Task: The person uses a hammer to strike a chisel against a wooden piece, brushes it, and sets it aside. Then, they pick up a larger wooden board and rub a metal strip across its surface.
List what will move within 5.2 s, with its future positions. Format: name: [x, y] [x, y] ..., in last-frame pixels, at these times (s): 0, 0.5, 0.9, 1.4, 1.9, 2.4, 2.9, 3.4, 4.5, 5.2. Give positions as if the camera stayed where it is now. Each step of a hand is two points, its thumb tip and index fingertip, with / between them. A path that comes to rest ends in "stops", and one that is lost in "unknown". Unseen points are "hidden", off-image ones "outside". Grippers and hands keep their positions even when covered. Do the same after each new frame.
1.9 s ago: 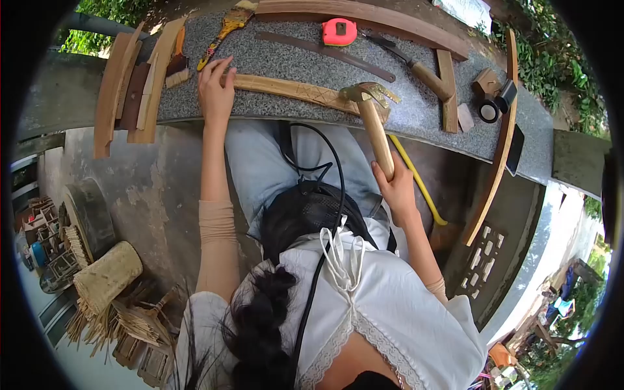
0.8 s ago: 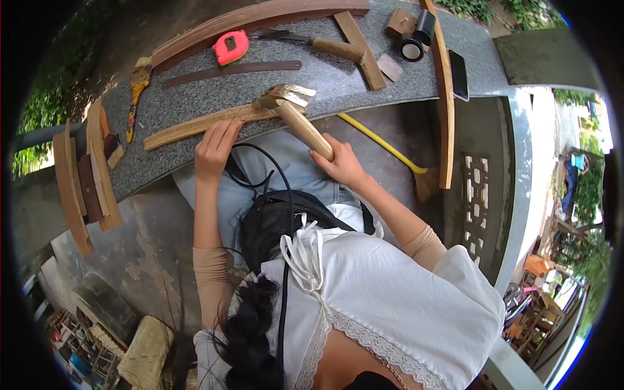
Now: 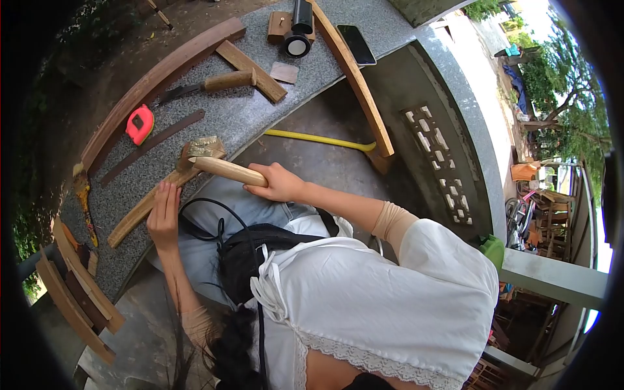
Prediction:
claw hammer with wooden handle: [229, 170] [228, 167] [229, 170] [228, 169] [233, 166] [230, 169] [230, 175] [229, 171] [212, 181] [213, 180]
left hand: [175, 192]/[171, 184] [174, 193]/[171, 186] [164, 197]/[160, 194] [169, 204]/[166, 199] [116, 242]/[109, 238] [118, 194]/[113, 183] [173, 142]/[169, 130] [142, 171]/[139, 170] [161, 204]/[145, 198] [163, 203]/[145, 197]
right hand: [247, 189]/[251, 180] [245, 186]/[250, 176] [245, 188]/[249, 177] [246, 189]/[250, 179] [243, 188]/[251, 178] [245, 189]/[251, 179] [247, 189]/[251, 180] [244, 187]/[248, 179] [229, 197]/[246, 195] [231, 203]/[246, 192]

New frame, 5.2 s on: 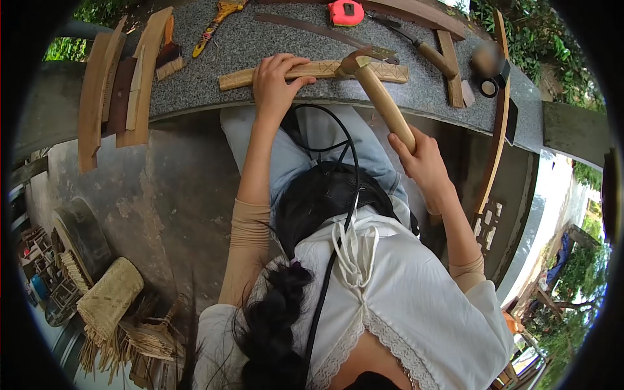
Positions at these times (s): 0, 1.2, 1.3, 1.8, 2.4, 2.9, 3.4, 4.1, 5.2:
claw hammer with wooden handle: [388, 109] [400, 120] [401, 118] [389, 119] [395, 114] [400, 122] [403, 119] [391, 117] [293, 34]
left hand: [316, 81]/[305, 61] [315, 80]/[305, 61] [316, 80]/[305, 62] [315, 82]/[305, 63] [316, 80]/[305, 62] [314, 79]/[303, 62] [315, 78]/[307, 62] [309, 64]/[306, 58] [303, 75]/[282, 63]
right hand: [390, 138]/[397, 142] [395, 141]/[401, 157] [391, 137]/[395, 151] [388, 144]/[396, 153] [390, 137]/[397, 142] [398, 146]/[406, 156] [397, 138]/[404, 153] [396, 134]/[396, 151] [303, 48]/[318, 31]

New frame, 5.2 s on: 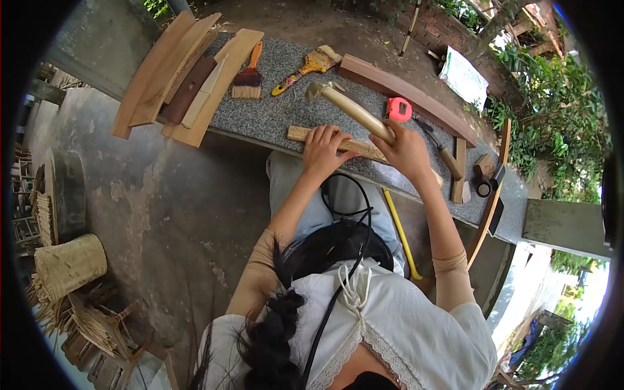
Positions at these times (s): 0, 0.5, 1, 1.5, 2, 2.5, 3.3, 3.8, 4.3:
claw hammer with wooden handle: [359, 115] [342, 111] stops
light wooden strip with carved marks: [363, 148] [360, 146] [360, 147] [372, 150] [378, 152] [375, 150] [364, 148] stops
orange-handled paintbrush: [250, 74] [250, 74] [250, 74] [246, 74] [306, 101] [424, 182] [303, 156] [294, 145] [284, 141]
left hand: [360, 153]/[346, 137] [357, 154]/[351, 138] [303, 101]/[302, 95] [249, 86]/[231, 80] [301, 109]/[289, 105] [378, 163]/[387, 147] [310, 153]/[323, 138] [299, 144]/[311, 135] [296, 142]/[306, 133]
right hand: [374, 136]/[386, 126] [350, 119]/[356, 104] [413, 164]/[413, 158] [410, 167]/[411, 160] [407, 172]/[412, 158] [420, 173]/[421, 168] [400, 172]/[407, 156] [402, 171]/[407, 156] [404, 169]/[406, 157]

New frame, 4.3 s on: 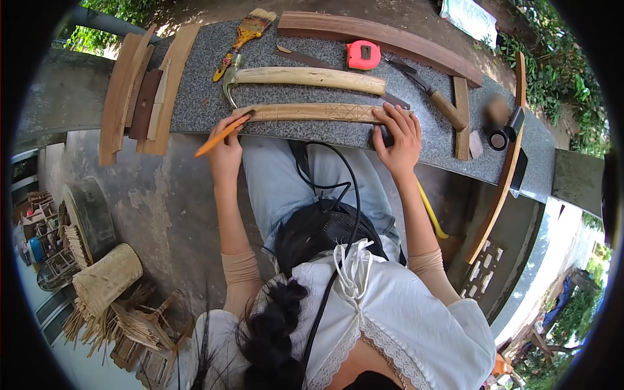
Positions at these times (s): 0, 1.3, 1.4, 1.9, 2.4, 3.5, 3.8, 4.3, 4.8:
light wooden strip with carved marks: [320, 112] [333, 113] [329, 112] [326, 110] [327, 110] [327, 110] [326, 111] [323, 111] [320, 111]
orange-handled paintbrush: [225, 131] [343, 131] [295, 132] [303, 124] [320, 129] [320, 125] [307, 129] [270, 123] [247, 131]
left hand: [239, 128]/[245, 116] [338, 128]/[352, 120] [292, 129]/[303, 120] [297, 124]/[308, 113] [312, 123]/[325, 114] [319, 124]/[327, 116] [304, 122]/[311, 114] [267, 125]/[272, 117] [255, 129]/[258, 121]

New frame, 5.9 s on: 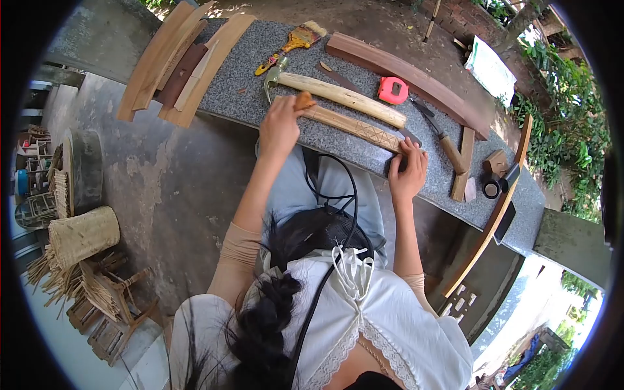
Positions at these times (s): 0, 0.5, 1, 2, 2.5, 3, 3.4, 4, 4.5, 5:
light wooden strip with carved marks: [348, 125] [352, 126] [357, 126] [367, 141] stops
orange-handled paintbrush: [303, 102] [327, 103] [399, 164] [386, 163] [418, 164] [438, 166] [442, 161] [410, 159] [398, 163] [405, 165]
left hand: [297, 109]/[296, 103] [322, 116]/[317, 108] [380, 155]/[384, 139] [357, 152]/[355, 136] [356, 151]/[355, 135] [356, 152]/[355, 136] [355, 151]/[355, 135] [357, 149]/[356, 135] [334, 347]/[359, 321] [327, 359]/[333, 345]

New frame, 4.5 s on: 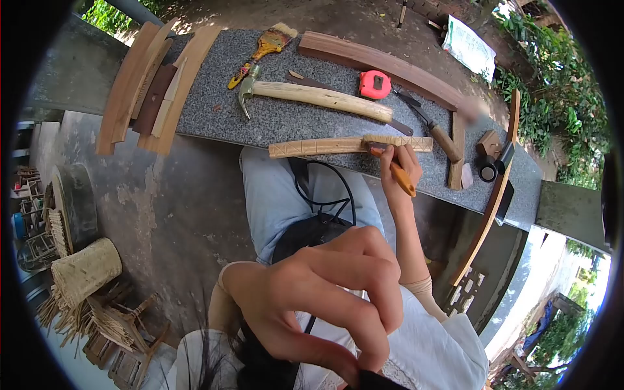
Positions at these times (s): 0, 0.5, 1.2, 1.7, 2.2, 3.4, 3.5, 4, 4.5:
light wooden strip with carved marks: [351, 144] [351, 144] [351, 144] [353, 143] [354, 144] [364, 143] [364, 144] [369, 144] [365, 146]
orange-handled paintbrush: [390, 163] [397, 164] [410, 163] [383, 171] [403, 166] [380, 176] [409, 172] [490, 184] [475, 165]
left hand: outside/[366, 362] outside/[344, 382] [408, 278]/[404, 247] [338, 155]/[328, 138] stops
right hand: [392, 146]/[395, 158] [395, 147]/[397, 159] [409, 146]/[408, 157] [381, 153]/[384, 163] [402, 151]/[404, 162] [378, 160]/[383, 167] [406, 158]/[410, 165] [485, 173]/[490, 170] [472, 191]/[478, 183]

